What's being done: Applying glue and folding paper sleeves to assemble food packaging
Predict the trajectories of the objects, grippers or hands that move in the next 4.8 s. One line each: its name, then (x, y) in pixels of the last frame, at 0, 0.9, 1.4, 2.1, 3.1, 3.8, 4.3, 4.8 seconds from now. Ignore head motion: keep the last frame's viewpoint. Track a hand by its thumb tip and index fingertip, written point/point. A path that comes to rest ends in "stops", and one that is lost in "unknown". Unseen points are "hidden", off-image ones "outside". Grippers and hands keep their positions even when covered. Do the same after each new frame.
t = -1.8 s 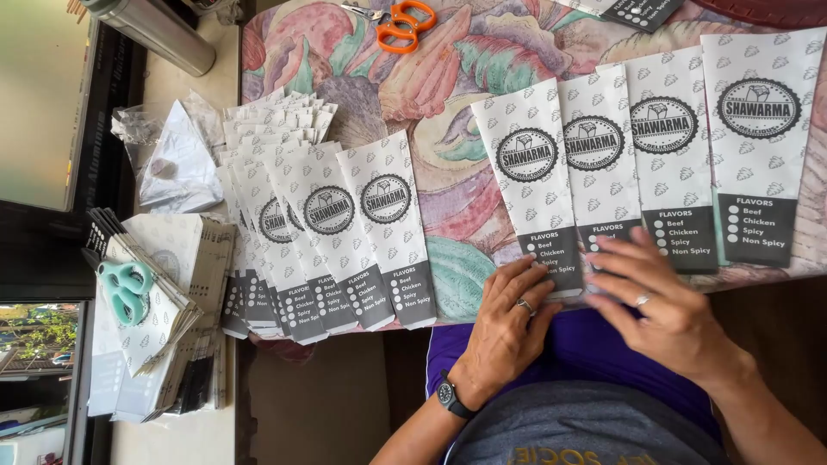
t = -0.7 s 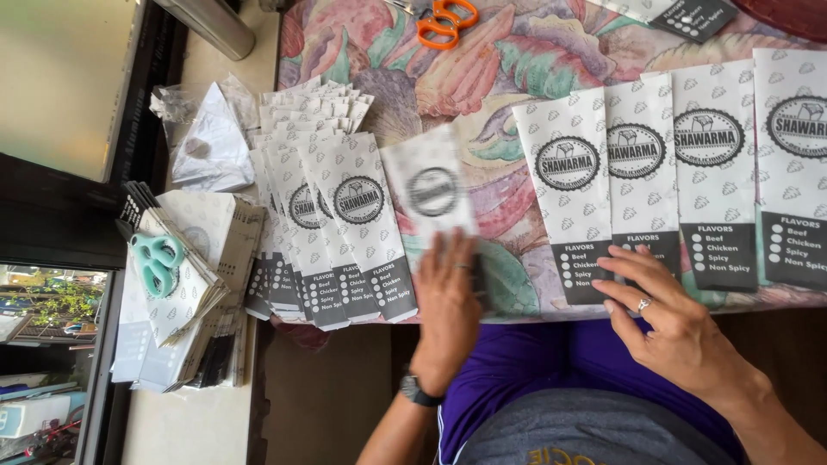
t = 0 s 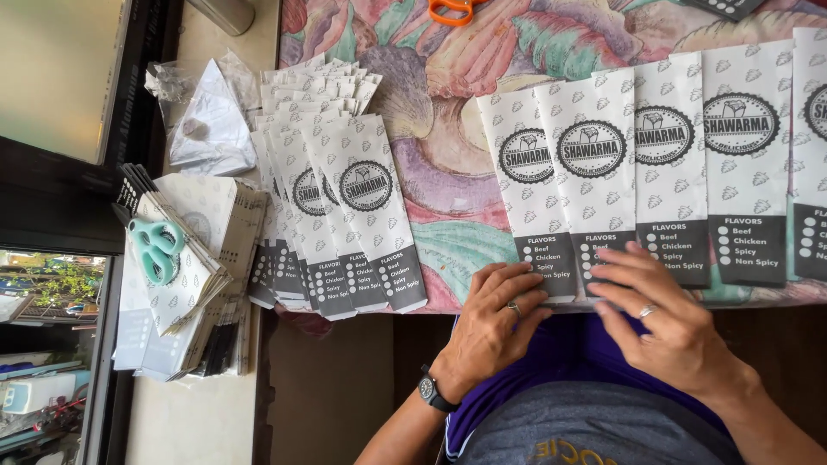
shawarma paper sleeve: (530, 194) (531, 200) (548, 189) stops
shawarma paper sleeve: (375, 214) (375, 214) (412, 212) (490, 199) (486, 201) (482, 199) stops
shawarma paper sleeve: (342, 217) (342, 217) (342, 217) (342, 217) (342, 217) (338, 219) (430, 206) (422, 208)
left hand: (552, 307)/(545, 296) (535, 293)/(537, 287) (436, 280)/(445, 242) (540, 306)/(540, 283) (491, 311)/(489, 304) (384, 288)/(384, 239) (432, 269)/(450, 234) (450, 310)/(441, 292)
right hand: (592, 301)/(588, 288) (564, 299)/(565, 295) (567, 301)/(553, 289) (567, 311)/(561, 307) (512, 311)/(509, 298) (511, 300)/(496, 284) (519, 294)/(504, 282) (458, 314)/(460, 296)

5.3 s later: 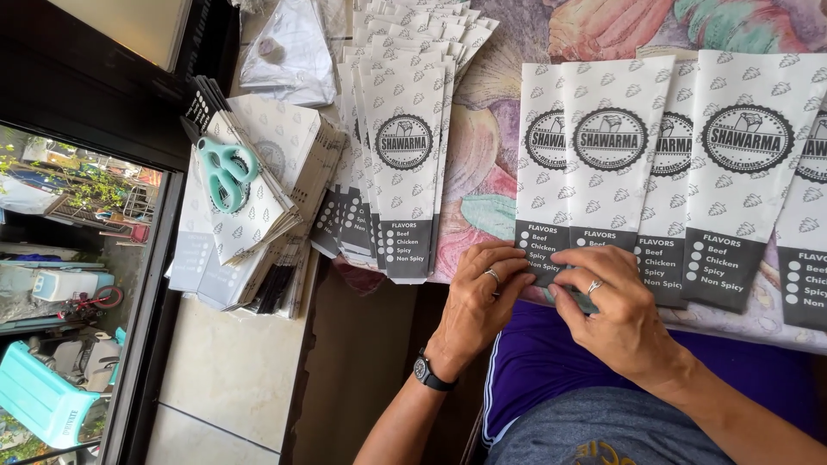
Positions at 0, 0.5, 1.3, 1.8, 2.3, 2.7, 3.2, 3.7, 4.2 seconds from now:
shawarma paper sleeve: (404, 173) (404, 173) (457, 173) (499, 167) (511, 157) stops
shawarma paper sleeve: hidden hidden (416, 163) (416, 163) (416, 163) (416, 163) (416, 163) (457, 161) (444, 150)
left hand: (532, 273)/(528, 263) (525, 275)/(540, 253) (473, 234)/(480, 204) (499, 231)/(498, 221) (486, 277)/(489, 264) (483, 263)/(485, 260) (477, 253)/(484, 249) (461, 237)/(469, 209) (447, 233)/(461, 208)
right hand: (555, 280)/(558, 281) (563, 290)/(560, 272) (536, 282)/(527, 262) (539, 285)/(537, 264) (504, 274)/(511, 276) (517, 261)/(518, 270) (521, 258)/(500, 258) (514, 275)/(502, 264) (516, 265)/(506, 251)

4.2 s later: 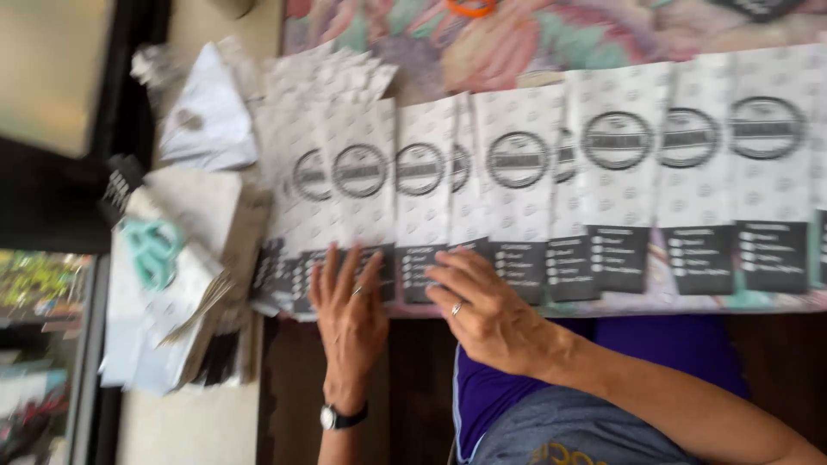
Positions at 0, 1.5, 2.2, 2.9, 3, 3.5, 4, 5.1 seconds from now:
left hand: (373, 281)/(380, 255) (791, 286)/(805, 248) outside outside outside outside outside (818, 260)/outside
right hand: (438, 301)/(424, 291) outside outside outside outside outside outside outside

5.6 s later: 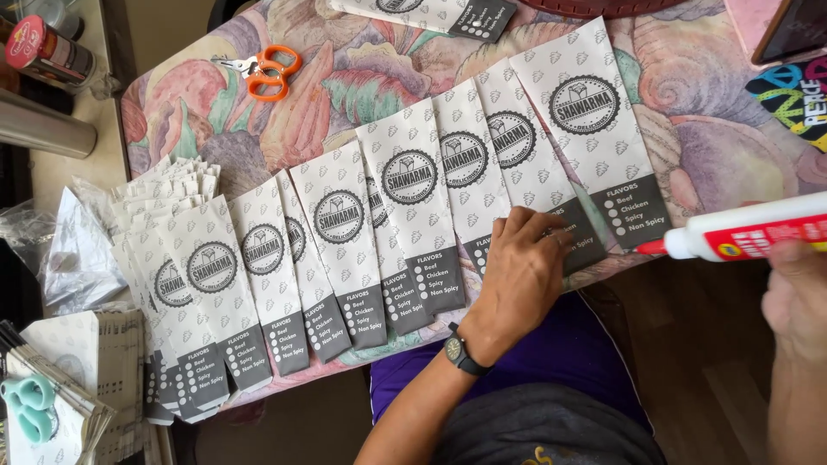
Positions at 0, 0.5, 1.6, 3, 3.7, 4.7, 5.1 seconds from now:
white glue bottle with red nozzle: (762, 231) (651, 245) (744, 232) (632, 258) (748, 273) (754, 232) (744, 214)
left hand: (568, 243)/(574, 237) (582, 288)/(568, 247) (561, 250)/(573, 246) (525, 284)/(528, 261) (553, 255)/(578, 243) (603, 250)/(621, 225) (626, 256)/(623, 224)
right hand: (779, 240)/(801, 208) (650, 255)/(697, 217) (765, 238)/(795, 202) (635, 275)/(675, 230) (727, 285)/(729, 188) (775, 235)/(797, 186) (753, 219)/(795, 181)

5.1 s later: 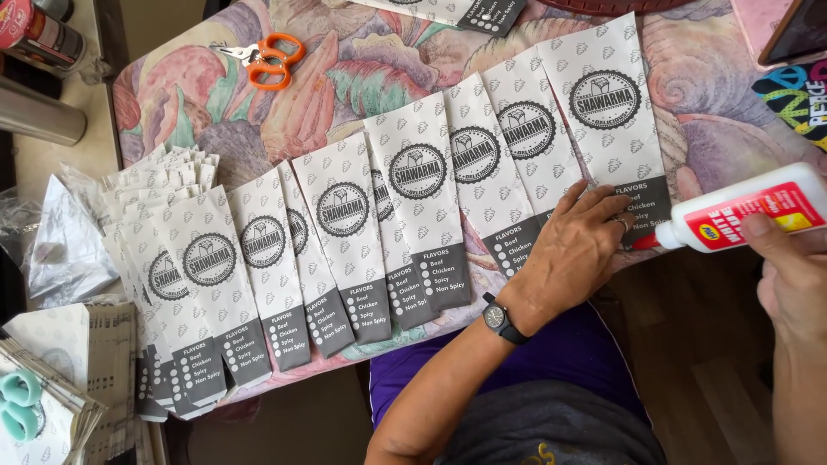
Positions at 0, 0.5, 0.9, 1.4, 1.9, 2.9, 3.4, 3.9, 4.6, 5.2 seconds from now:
white glue bottle with red nozzle: (747, 212) (738, 228) (646, 242) (648, 246) (609, 256) (635, 258) (647, 250) (577, 269) (594, 268) (601, 280)
shawarma paper sleeve: (424, 204) (424, 204) (421, 202) (423, 204) (423, 204) (423, 204) (422, 205) (438, 207) (436, 202) (447, 206)
left hand: (632, 252)/(629, 221) (549, 233)/(565, 214) (470, 281)/(475, 279) (531, 293)/(527, 262) (529, 290)/(528, 260) (504, 275)/(529, 258) (436, 282)/(456, 269) (480, 306)/(478, 277) (474, 300)/(475, 272) (449, 299)/(481, 276)
right hand: (757, 217)/(798, 180) (799, 225)/(778, 188) (663, 250)/(694, 185) (653, 257)/(686, 208) (607, 266)/(642, 225) (634, 268)/(672, 231) (677, 255)/(688, 213) (581, 283)/(609, 235) (597, 276)/(613, 237) (602, 289)/(612, 261)

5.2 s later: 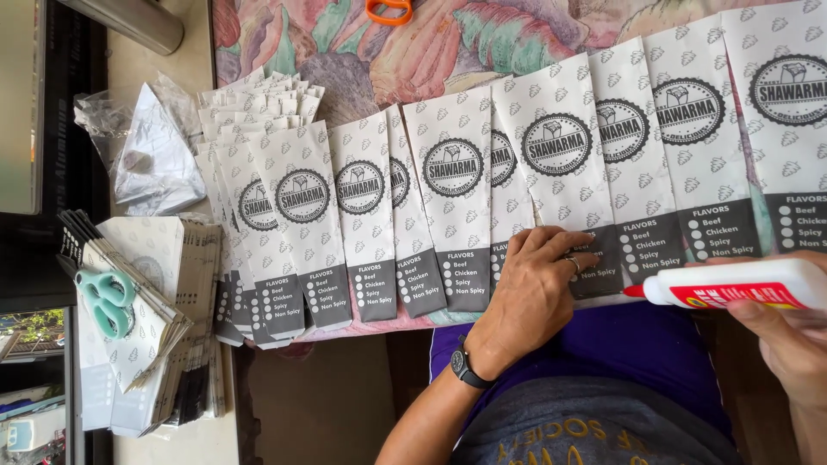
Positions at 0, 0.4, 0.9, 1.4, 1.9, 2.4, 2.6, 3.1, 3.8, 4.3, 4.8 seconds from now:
white glue bottle with red nozzle: (734, 287) (717, 287) (663, 274) (579, 282) (620, 280) (677, 274) (678, 270) (572, 278) (555, 292) (537, 291) (593, 279)
left hand: (551, 276)/(595, 259) (556, 273)/(594, 262) (519, 285)/(520, 273) (522, 314)/(523, 269) (515, 285)/(523, 272) (499, 286)/(526, 270) (485, 283)/(512, 264) (457, 299)/(468, 279) (472, 316)/(470, 279) (451, 295)/(469, 275) (414, 293)/(443, 266)
right hand: (734, 296)/(754, 268) (718, 301)/(725, 273) (673, 288)/(687, 251) (582, 299)/(605, 258) (613, 295)/(624, 269) (686, 287)/(692, 249) (702, 283)/(704, 231) (573, 293)/(588, 261) (551, 311)/(557, 277) (536, 310)/(554, 269) (602, 292)/(607, 262)

